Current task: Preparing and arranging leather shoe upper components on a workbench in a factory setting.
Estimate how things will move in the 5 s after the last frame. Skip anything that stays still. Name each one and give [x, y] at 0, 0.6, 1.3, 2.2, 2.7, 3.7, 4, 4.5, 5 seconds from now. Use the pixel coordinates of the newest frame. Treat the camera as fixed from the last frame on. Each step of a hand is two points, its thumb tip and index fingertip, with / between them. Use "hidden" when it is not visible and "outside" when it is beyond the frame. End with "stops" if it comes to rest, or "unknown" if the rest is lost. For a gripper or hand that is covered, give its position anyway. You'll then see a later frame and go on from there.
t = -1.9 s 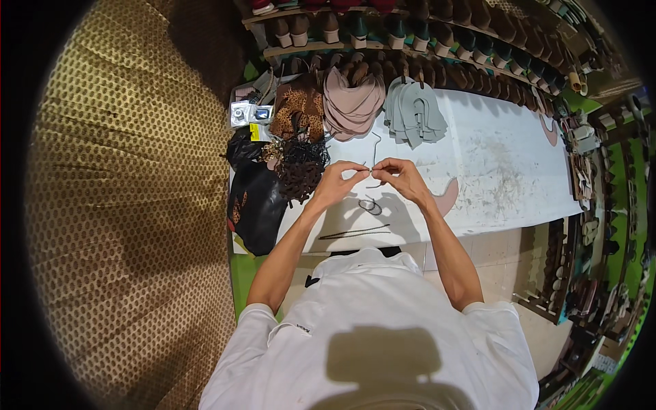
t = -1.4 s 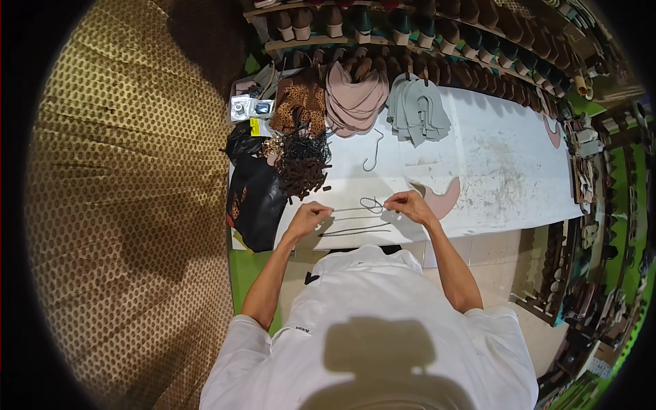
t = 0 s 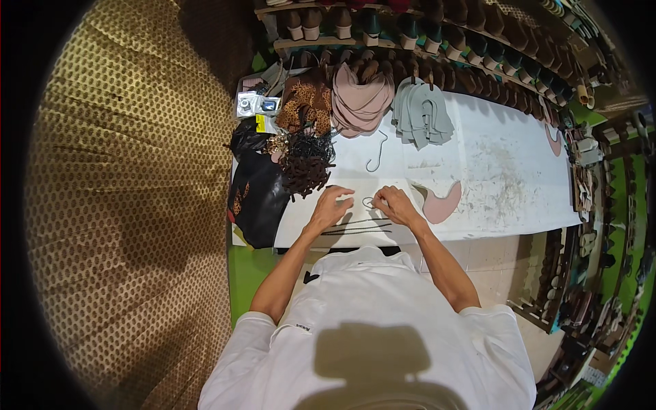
thin dark cord: [369, 203] [360, 187] [357, 215] stops
thin dark cord: [380, 154] [380, 154] [380, 154] [377, 151] [366, 167] [353, 208] stops
left hand: [352, 201]/[352, 192] [349, 187]/[349, 183] [328, 219]/[326, 219] [323, 221]/[323, 220] [322, 215]/[322, 213] [326, 211]/[326, 209] [325, 214]/[325, 211] [327, 215]/[325, 212] [326, 215]/[320, 213]
right hand: [373, 202]/[378, 201] [372, 189]/[372, 192] [383, 212]/[387, 211] [372, 175]/[374, 172] [366, 176]/[367, 175] [377, 208]/[379, 207] [380, 206]/[381, 204] [383, 201]/[385, 200] [386, 194]/[388, 192]

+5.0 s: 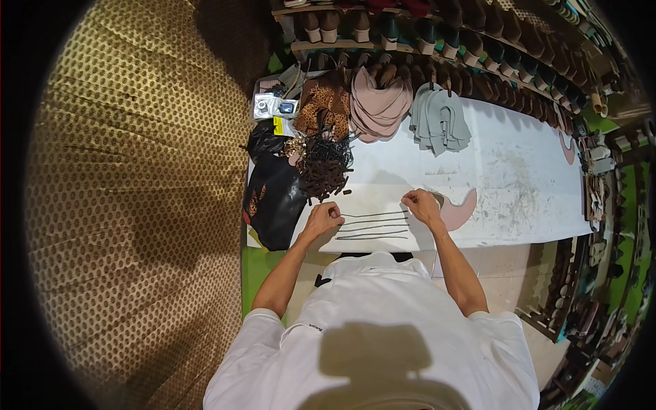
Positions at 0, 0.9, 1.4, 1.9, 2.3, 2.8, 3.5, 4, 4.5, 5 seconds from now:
thin dark cord: hidden [322, 141] [322, 111] [370, 162] [366, 175] [372, 196] [372, 207] [378, 206] [371, 207] [371, 207]
left hand: [343, 219]/[337, 217] [309, 195]/[307, 193] [328, 118]/[332, 103] [350, 163]/[353, 159] [359, 178]/[361, 175] [347, 197]/[350, 194] [347, 209]/[346, 206] [344, 211]/[341, 207] [332, 193]/[331, 191] [321, 155]/[322, 145]
right hand: [403, 201]/[405, 199] [331, 143]/[336, 139] [334, 111]/[335, 113] [390, 163]/[391, 163] [391, 163]/[391, 158] [392, 195]/[392, 196] [396, 206]/[401, 205] [410, 210]/[414, 206] [410, 224]/[416, 217] [409, 209]/[412, 205]

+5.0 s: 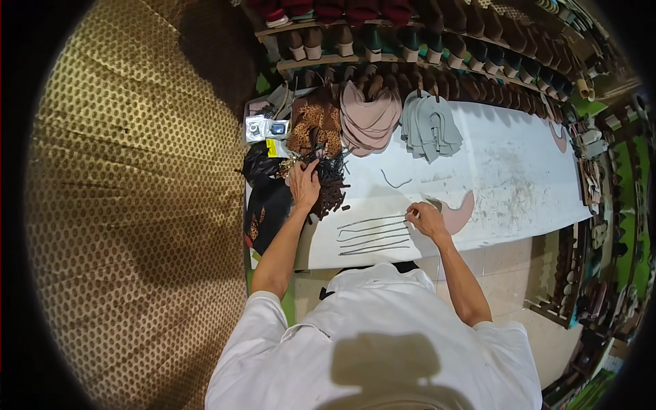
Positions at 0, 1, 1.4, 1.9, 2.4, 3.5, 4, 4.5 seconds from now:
thin dark cord strands: hidden [321, 134] [333, 126] [346, 119] [358, 130] [381, 153] [375, 203] [374, 208]
left hand: [315, 173]/[315, 163] [313, 117]/[314, 113] [329, 105]/[331, 100] [323, 80]/[328, 76] [352, 102]/[357, 102] [373, 154]/[376, 153] [348, 211]/[350, 210] [346, 214]/[343, 211]
right hand: [408, 217]/[410, 213] [349, 137]/[354, 123] [335, 116]/[337, 112] [353, 92]/[357, 90] [362, 111]/[365, 107] [390, 141]/[386, 136] [402, 193]/[401, 191] [403, 201]/[402, 200]

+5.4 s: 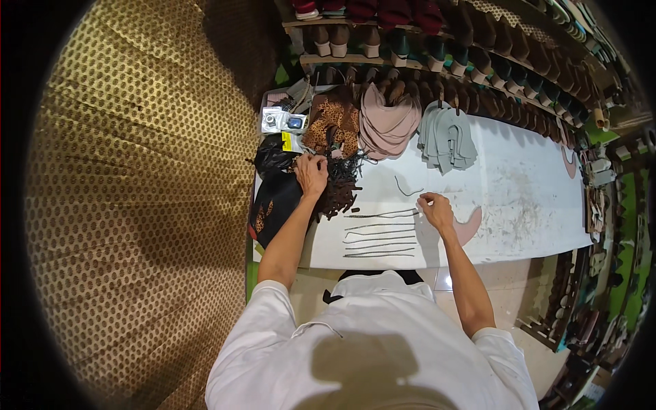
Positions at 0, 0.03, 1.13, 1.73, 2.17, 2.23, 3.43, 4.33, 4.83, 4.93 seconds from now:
pink curved leather shoe upper: [467, 228] [467, 228] [467, 228] [467, 228] [467, 228] [466, 233] [476, 236] stops
thin dark cord with knotted end: hidden hidden [404, 175] [456, 235] [456, 239] [456, 239] [466, 241] [468, 239] [454, 234] [452, 233]
left hand: [327, 163]/[324, 156] [328, 161]/[325, 155] [386, 173]/[389, 171] [438, 230]/[437, 229] [446, 211]/[433, 221] [445, 211]/[436, 216] [452, 260]/[454, 255] [433, 242]/[436, 234] [447, 244]/[448, 234] [445, 243]/[446, 233]
right hand: [420, 200]/[422, 198] [420, 199]/[422, 197] [423, 183]/[428, 192] [472, 240]/[470, 243] [476, 229]/[479, 233] [476, 229]/[478, 232] [470, 218]/[472, 216] [464, 243]/[465, 241] [458, 237]/[459, 234] [457, 237]/[458, 234]

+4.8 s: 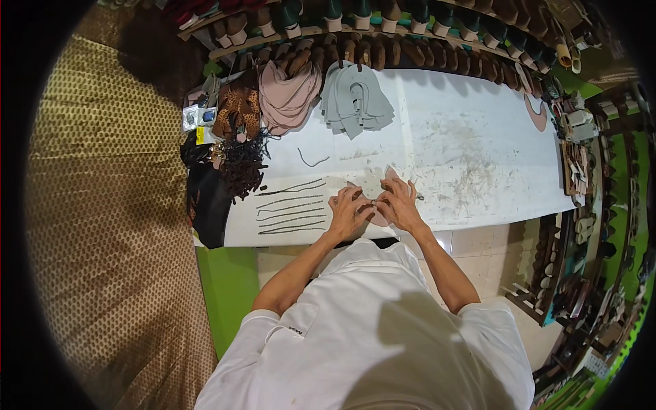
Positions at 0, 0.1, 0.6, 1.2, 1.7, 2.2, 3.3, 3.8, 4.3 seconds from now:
thin dark cord with knotted end: [376, 202] [374, 201] [374, 202] [374, 201] [370, 198] [377, 192] [374, 192] [364, 189] [362, 190]
left hand: [370, 214]/[370, 203] [369, 213]/[368, 201] [366, 212]/[367, 200] [362, 211]/[361, 208] [357, 204]/[355, 198] [344, 206]/[348, 191] [342, 202]/[350, 183] stops
right hand: [379, 206]/[382, 202] [378, 205]/[381, 202] [376, 204]/[379, 203] [369, 209]/[369, 202] [361, 204]/[361, 198] [356, 187]/[357, 185] [354, 187]/[356, 186] [367, 191]/[369, 189] [366, 192]/[370, 192]

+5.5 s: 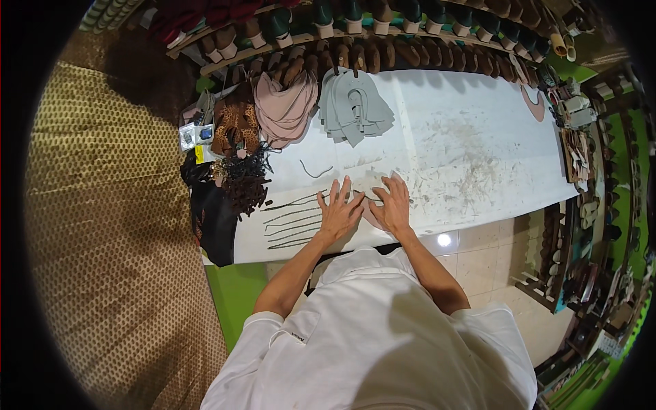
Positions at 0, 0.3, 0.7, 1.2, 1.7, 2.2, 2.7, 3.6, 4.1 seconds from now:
thin dark cord with knotted end: [369, 200] [371, 198] [370, 202] [370, 202] [370, 203] [379, 207] [383, 205] [379, 205] [377, 207]
right hand: [373, 201]/[376, 198] [379, 204]/[382, 202] [375, 208]/[378, 208] [374, 208]/[378, 207] [374, 207]/[378, 207] [389, 209]/[394, 194] [405, 204]/[408, 201] [385, 213]/[387, 209] [382, 217]/[385, 216]

